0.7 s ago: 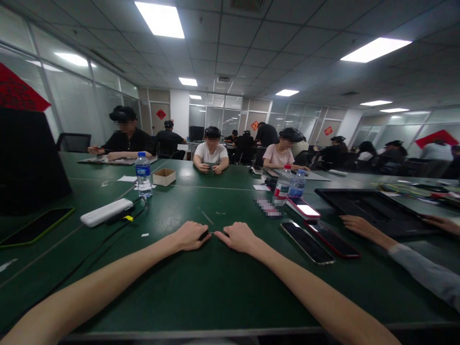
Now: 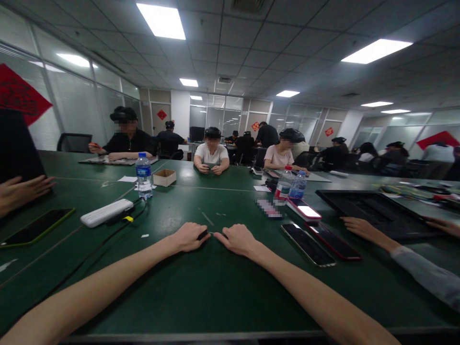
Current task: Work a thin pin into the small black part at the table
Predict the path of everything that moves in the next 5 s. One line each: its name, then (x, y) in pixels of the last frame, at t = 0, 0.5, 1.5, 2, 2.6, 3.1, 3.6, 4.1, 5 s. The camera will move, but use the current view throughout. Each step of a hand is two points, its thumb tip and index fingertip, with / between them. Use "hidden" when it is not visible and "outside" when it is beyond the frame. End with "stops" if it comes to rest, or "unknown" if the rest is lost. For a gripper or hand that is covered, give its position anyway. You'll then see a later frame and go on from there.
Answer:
thin metal pin tool: (212, 233) (193, 263) (212, 231) (198, 258) (212, 233) (212, 232) (212, 232) (213, 236) (212, 232)
right hand: (215, 235)/(227, 238) (199, 263)/(212, 258) (216, 233)/(228, 235) (207, 255)/(219, 250) (216, 234)/(228, 235) (215, 233)/(228, 235) (215, 236)/(228, 238) (215, 238)/(227, 239) (216, 234)/(229, 236)

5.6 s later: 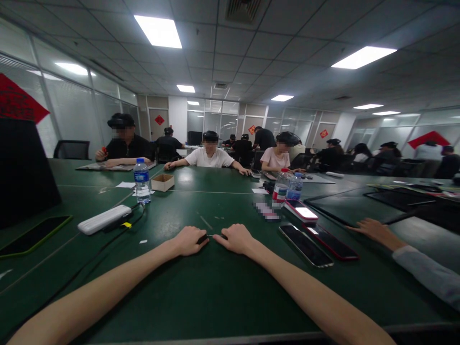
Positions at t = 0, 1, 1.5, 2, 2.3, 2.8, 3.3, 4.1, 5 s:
thin metal pin tool: (211, 236) (196, 269) (211, 237) stops
right hand: (215, 237)/(226, 239) (202, 270)/(214, 263) (215, 237)/(227, 239) stops

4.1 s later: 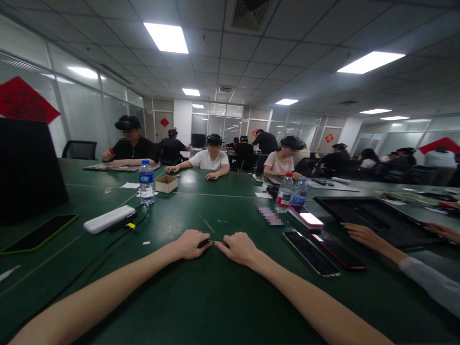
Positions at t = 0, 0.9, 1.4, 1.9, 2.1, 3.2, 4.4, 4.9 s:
left hand: (211, 244)/(206, 244) (211, 243)/(206, 242) (211, 243)/(205, 243) (211, 243)/(205, 244) (211, 243)/(206, 244) (210, 243)/(205, 244) (210, 243)/(207, 239) (210, 243)/(207, 234)

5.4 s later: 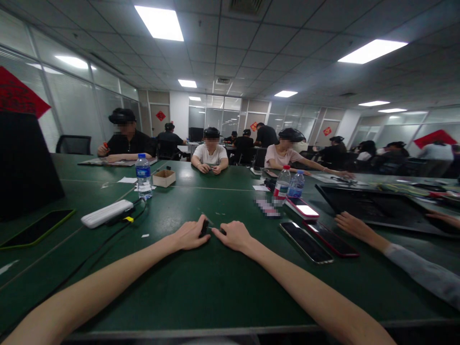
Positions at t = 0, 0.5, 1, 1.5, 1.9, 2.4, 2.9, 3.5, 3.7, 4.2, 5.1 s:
thin metal pin tool: (211, 228) (212, 226) (211, 226) (210, 231) (209, 236) (209, 240) (213, 227) (211, 228) (213, 228) (211, 230) (209, 237)
right hand: (213, 230)/(224, 233) (214, 227)/(224, 233) (214, 228)/(224, 233) (215, 234)/(214, 225) (215, 238)/(211, 229) (216, 241)/(206, 228) (215, 229)/(226, 232) (215, 229)/(227, 233) (215, 230)/(227, 233) (214, 231)/(224, 233) (209, 241)/(217, 242)

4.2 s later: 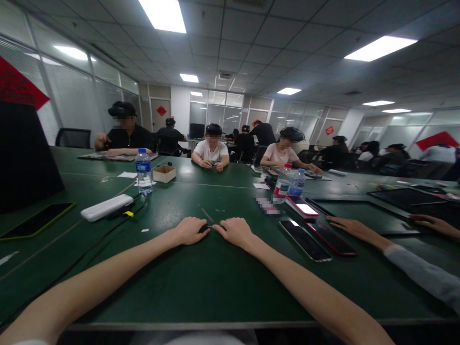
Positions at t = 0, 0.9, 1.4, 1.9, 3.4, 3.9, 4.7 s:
right hand: (214, 227)/(224, 230) (209, 237)/(217, 238) (217, 226)/(225, 230) (214, 227)/(223, 230) (214, 230)/(221, 234) (215, 226)/(223, 229) (218, 233)/(226, 234)

